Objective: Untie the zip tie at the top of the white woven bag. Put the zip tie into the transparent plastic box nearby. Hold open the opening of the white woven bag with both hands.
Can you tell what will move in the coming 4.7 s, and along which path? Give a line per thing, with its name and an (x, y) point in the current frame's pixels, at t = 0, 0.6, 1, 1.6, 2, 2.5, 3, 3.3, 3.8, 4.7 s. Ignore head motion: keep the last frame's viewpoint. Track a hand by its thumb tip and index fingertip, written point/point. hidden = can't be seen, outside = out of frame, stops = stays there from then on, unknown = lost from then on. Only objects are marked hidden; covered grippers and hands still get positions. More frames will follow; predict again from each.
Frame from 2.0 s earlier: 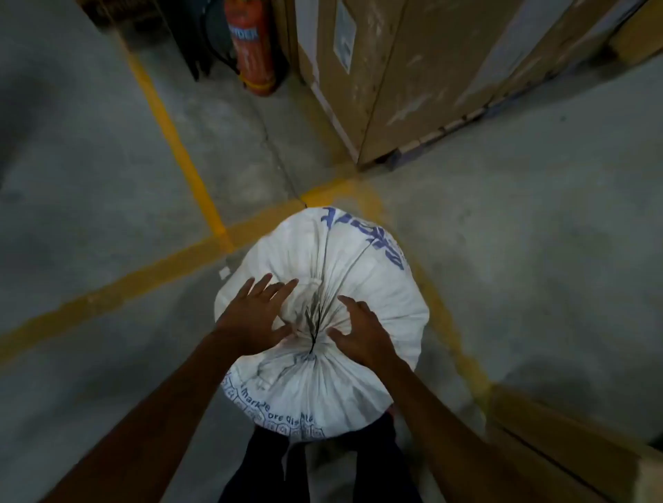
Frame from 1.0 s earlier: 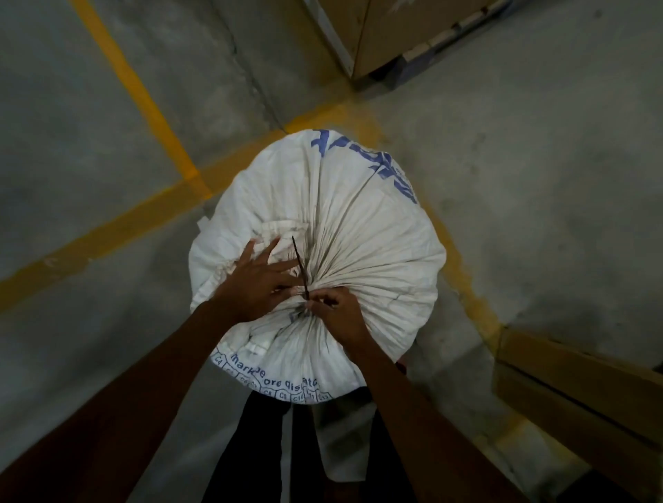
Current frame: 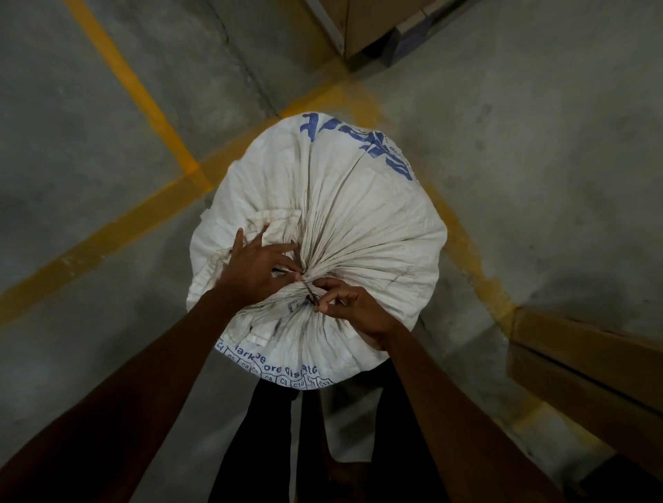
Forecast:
black zip tie: (311, 292) (302, 260) (297, 236) (348, 245) (491, 256) outside outside outside outside hidden
left hand: (301, 273)/(299, 271) (294, 239)/(290, 240) (285, 176)/(284, 179) (313, 216)/(311, 219) (459, 216)/(458, 218) outside outside outside outside (526, 202)/(522, 127)
right hand: (317, 310)/(316, 306) (333, 271)/(325, 271) (314, 251)/(292, 240) (380, 215)/(386, 201) (516, 234)/(507, 217) outside outside outside outside (624, 219)/outside

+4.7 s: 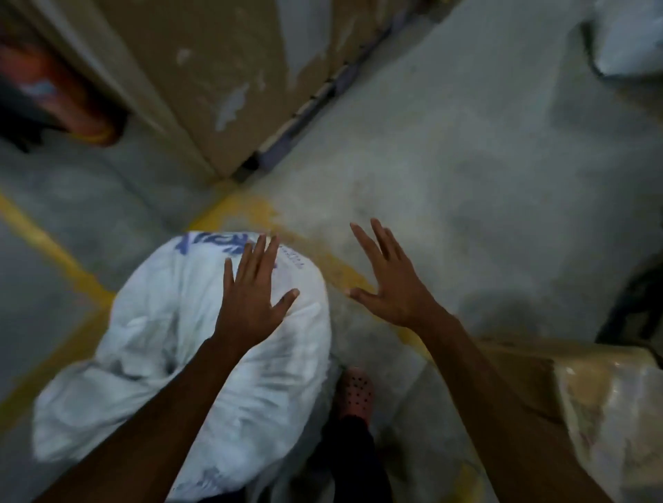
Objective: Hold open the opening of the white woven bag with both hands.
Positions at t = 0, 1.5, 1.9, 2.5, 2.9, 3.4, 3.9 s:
white woven bag: (197, 363) (65, 418) (93, 408) (118, 395) (135, 390) (158, 382) (160, 385)
left hand: (296, 286)/(271, 236) (8, 468)/outside (28, 466)/(79, 465) (55, 423)/(103, 425) (95, 420)/(133, 410) (163, 429)/(163, 405) (180, 457)/(171, 428)
right hand: (343, 286)/(358, 225) (36, 475)/(89, 423) (91, 488)/(113, 430) (128, 475)/(151, 410) (171, 437)/(201, 380) (193, 432)/(192, 388) (211, 450)/(217, 414)

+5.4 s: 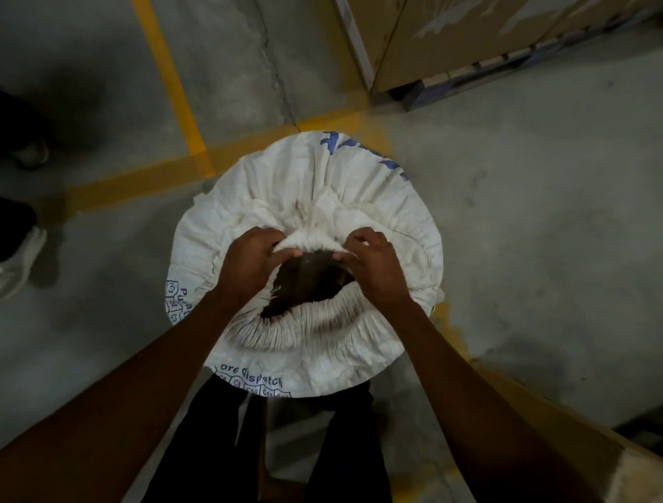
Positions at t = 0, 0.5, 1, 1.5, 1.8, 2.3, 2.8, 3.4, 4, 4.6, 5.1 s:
white woven bag: (306, 265) (309, 260) (307, 250) (305, 249) (308, 250) (307, 250) (300, 250) (304, 261) (300, 260) (298, 255) (295, 244)
left hand: (299, 246)/(279, 255) (279, 152)/(271, 183) (283, 144)/(270, 154) (272, 244)/(225, 245) (262, 226)/(254, 223) (212, 207)/(218, 218) (279, 285)/(265, 259) (244, 338)/(242, 328) (276, 301)/(263, 278) (247, 193)/(243, 162) (240, 164)/(231, 120)
right hand: (339, 252)/(345, 250) (360, 162)/(369, 196) (359, 150)/(370, 178) (337, 243)/(385, 242) (358, 226)/(363, 238) (430, 219)/(397, 226) (316, 254)/(324, 248) (346, 336)/(363, 330) (324, 290)/(327, 284) (346, 184)/(344, 166) (351, 150)/(341, 126)

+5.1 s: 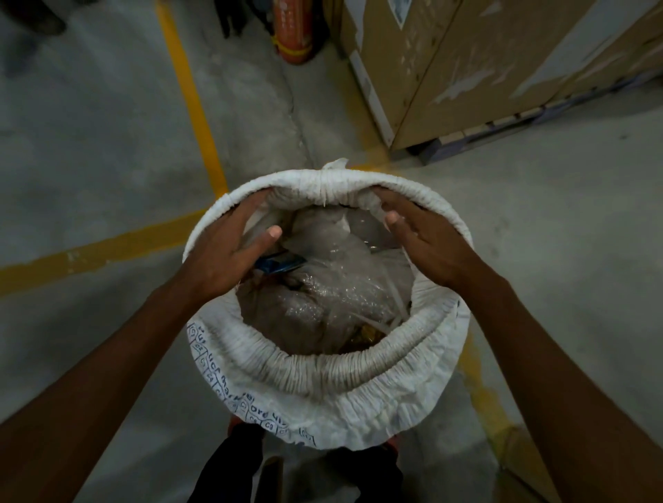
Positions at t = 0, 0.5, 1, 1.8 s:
white woven bag: (328, 306) (325, 299) (325, 314) (323, 335)
left hand: (276, 227)/(268, 184) (274, 224)/(261, 178) (292, 369)/(303, 337) (267, 430)/(222, 459)
right hand: (388, 213)/(375, 189) (376, 217)/(383, 173) (339, 352)/(340, 341) (380, 440)/(417, 456)

